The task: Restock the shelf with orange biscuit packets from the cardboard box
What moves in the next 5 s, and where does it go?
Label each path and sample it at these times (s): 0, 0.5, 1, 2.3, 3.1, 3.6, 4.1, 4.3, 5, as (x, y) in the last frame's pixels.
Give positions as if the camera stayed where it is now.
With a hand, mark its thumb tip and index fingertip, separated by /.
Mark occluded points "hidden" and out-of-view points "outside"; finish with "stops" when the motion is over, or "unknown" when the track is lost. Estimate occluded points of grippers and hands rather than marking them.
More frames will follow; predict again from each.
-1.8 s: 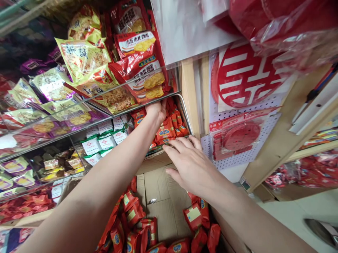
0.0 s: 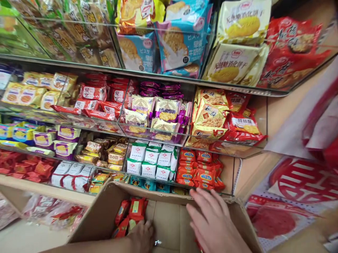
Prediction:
orange biscuit packet: hidden (164, 240) (172, 213) (182, 185) (192, 175) (184, 178) (183, 176) (183, 178) (188, 166)
left hand: (143, 252)/(154, 243) outside/(160, 246) (170, 216)/(170, 196) (181, 186)/(181, 175) (180, 173)/(178, 170) (183, 180)/(179, 181) (182, 181)/(179, 179) (183, 181)/(180, 180) (184, 171)/(182, 169)
right hand: (194, 219)/(187, 209) (164, 252)/(159, 225) (178, 201)/(177, 206) (185, 181)/(187, 167) (195, 174)/(200, 162) (194, 160)/(194, 164) (186, 154)/(193, 149) (189, 151)/(194, 146) (192, 150)/(194, 148)

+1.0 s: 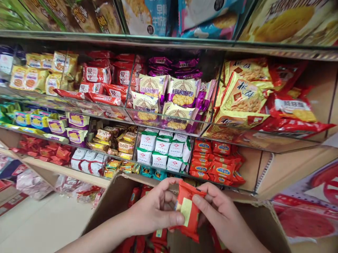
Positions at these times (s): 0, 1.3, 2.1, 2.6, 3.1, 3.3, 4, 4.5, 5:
orange biscuit packet: (187, 209) (198, 179) (209, 169) (199, 171) (199, 169) (199, 170) (203, 158) hidden hidden
left hand: (187, 214)/(184, 190) (198, 181)/(197, 167) (196, 166)/(192, 162) (199, 174)/(194, 173) (199, 174)/(194, 171) (200, 175)/(194, 172) (199, 162)/(197, 161) (200, 148)/(199, 142) (204, 159)/(207, 150)
right hand: (194, 197)/(192, 201) (203, 175)/(203, 160) (214, 168)/(218, 153) (211, 151)/(210, 155) (200, 144)/(208, 139) (203, 141)/(209, 136) (206, 140)/(209, 137) (215, 143)/(212, 143) (209, 142)/(210, 138)

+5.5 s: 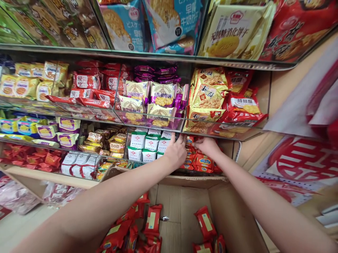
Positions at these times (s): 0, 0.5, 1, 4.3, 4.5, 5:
orange biscuit packet: hidden hidden hidden hidden (169, 229) (177, 178)
orange biscuit packet: hidden hidden hidden hidden (181, 222) (167, 166)
left hand: (185, 150)/(186, 145) (187, 144)/(189, 141) (187, 142)/(189, 138) (150, 248)/(151, 250) (173, 214)/(164, 213) (173, 168)/(171, 159)
right hand: (192, 143)/(194, 147) (195, 150)/(196, 149) (194, 148)/(195, 150) (201, 159)/(202, 164) (200, 156)/(201, 160) (177, 183)/(177, 168)

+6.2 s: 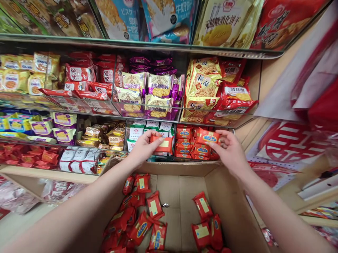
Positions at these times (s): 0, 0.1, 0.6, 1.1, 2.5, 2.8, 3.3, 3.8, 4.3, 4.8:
orange biscuit packet: (208, 138) (208, 137) (202, 135) stops
orange biscuit packet: (162, 144) (161, 146) (161, 150) (162, 151) (160, 153) (160, 152) (162, 154) stops
left hand: (167, 140)/(161, 138) (164, 141)/(159, 139) (165, 146)/(161, 144) (165, 148)/(163, 146) (166, 151)/(164, 148) (166, 150)/(164, 144) (166, 152)/(165, 148) (164, 151)/(164, 141) (160, 143)/(162, 145) (164, 155)/(162, 144)
right hand: (208, 143)/(214, 133) (209, 140)/(214, 132) (205, 135)/(206, 130) (197, 137)/(196, 129) (184, 145)/(186, 147) (186, 140)/(185, 140) (187, 139)/(186, 140) (181, 145)/(181, 143) (173, 155)/(174, 151) (171, 155)/(177, 152)

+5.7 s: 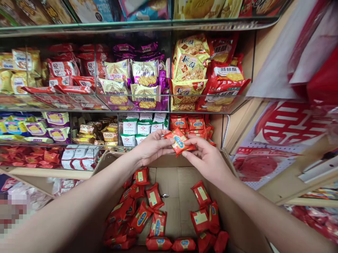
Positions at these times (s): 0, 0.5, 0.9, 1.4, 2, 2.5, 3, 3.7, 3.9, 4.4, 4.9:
orange biscuit packet: (178, 141) (211, 128) (215, 125) (208, 121) (205, 123) (208, 121) stops
orange biscuit packet: (142, 217) (142, 217) (142, 217) (142, 217) (142, 217) (142, 217) (142, 217) (141, 180) (153, 147) (162, 139) (158, 141)
left hand: (176, 140)/(172, 135) (164, 144)/(164, 142) (154, 151)/(157, 152) (151, 152)/(157, 152) (150, 152)/(156, 152) (148, 154)/(156, 153) (147, 155)/(155, 153) (145, 143)/(153, 148) (150, 147)/(157, 145) (153, 132)/(164, 137) (158, 147)/(160, 134)
right hand: (186, 152)/(184, 145) (214, 138)/(212, 132) (216, 133)/(213, 128) (211, 124)/(208, 127) (213, 125)/(211, 124) (172, 206)/(170, 201) (158, 204)/(151, 192) (144, 186)/(146, 177) (155, 148)/(157, 144) (168, 143)/(169, 140) (165, 140)/(170, 138)

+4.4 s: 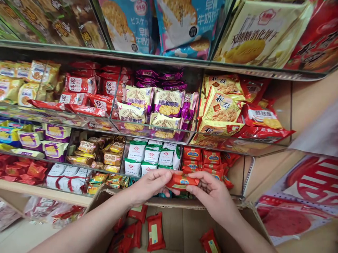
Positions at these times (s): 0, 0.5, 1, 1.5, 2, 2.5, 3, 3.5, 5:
orange biscuit packet: (182, 182) (178, 184) (177, 190) (175, 181) (231, 170) (231, 163) (224, 160) (226, 159) (240, 172)
orange biscuit packet: (211, 243) (211, 243) (211, 243) (211, 243) (211, 243) (211, 243) (211, 243) (211, 243) (186, 222)
left hand: (172, 171)/(182, 176) (176, 193)/(176, 169) (179, 202)/(180, 183) (177, 190)/(175, 176) (177, 188)/(175, 185) (176, 190)/(175, 187) (176, 190)/(175, 188) (176, 192)/(175, 189) (184, 203)/(187, 194)
right hand: (188, 186)/(187, 179) (186, 184)/(189, 178) (190, 180)/(192, 186) (182, 190)/(190, 188) (239, 177)/(243, 173) (235, 166)/(236, 163) (233, 159)/(230, 158) (229, 164)/(229, 164) (190, 228)/(193, 225)

